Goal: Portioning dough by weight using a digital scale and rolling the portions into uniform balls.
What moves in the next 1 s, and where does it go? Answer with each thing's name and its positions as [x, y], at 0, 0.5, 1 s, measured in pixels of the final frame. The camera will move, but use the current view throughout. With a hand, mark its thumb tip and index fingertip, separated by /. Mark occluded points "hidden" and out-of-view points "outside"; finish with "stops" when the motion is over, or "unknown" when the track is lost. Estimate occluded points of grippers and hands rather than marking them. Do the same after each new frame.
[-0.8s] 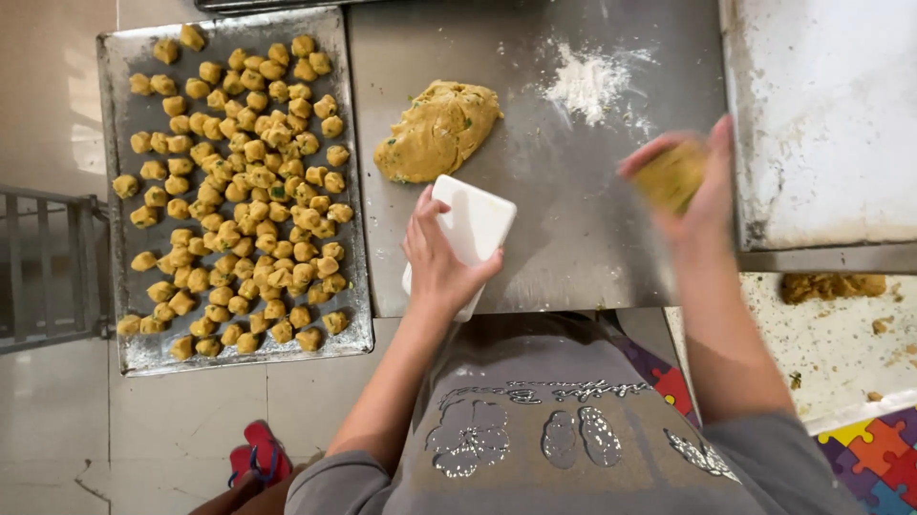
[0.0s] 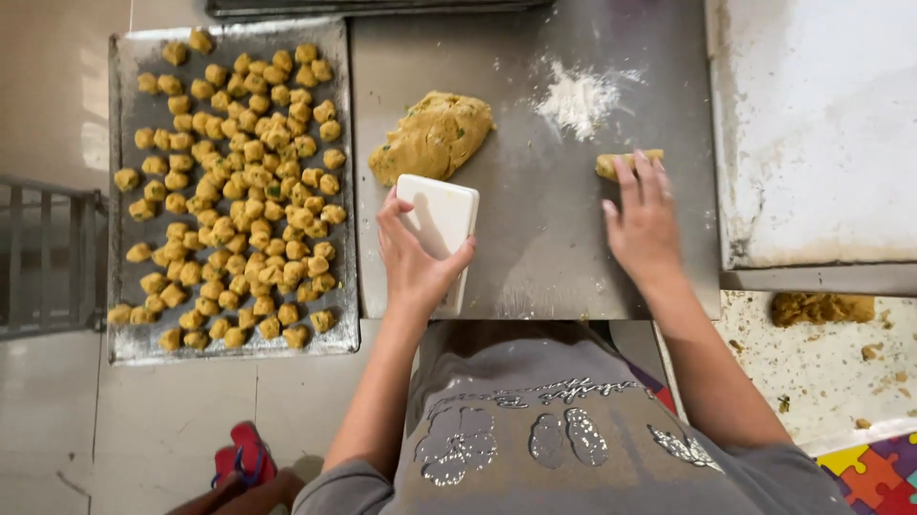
small yellow dough portion: [629, 163] [604, 197] hidden
white plastic dough scraper: [437, 216] [469, 221] [473, 221]
left hand: [472, 244]/[412, 212] [495, 254]/[457, 211] [488, 253]/[453, 207]
right hand: [606, 202]/[619, 159] [586, 211]/[594, 177] [564, 244]/[574, 192]

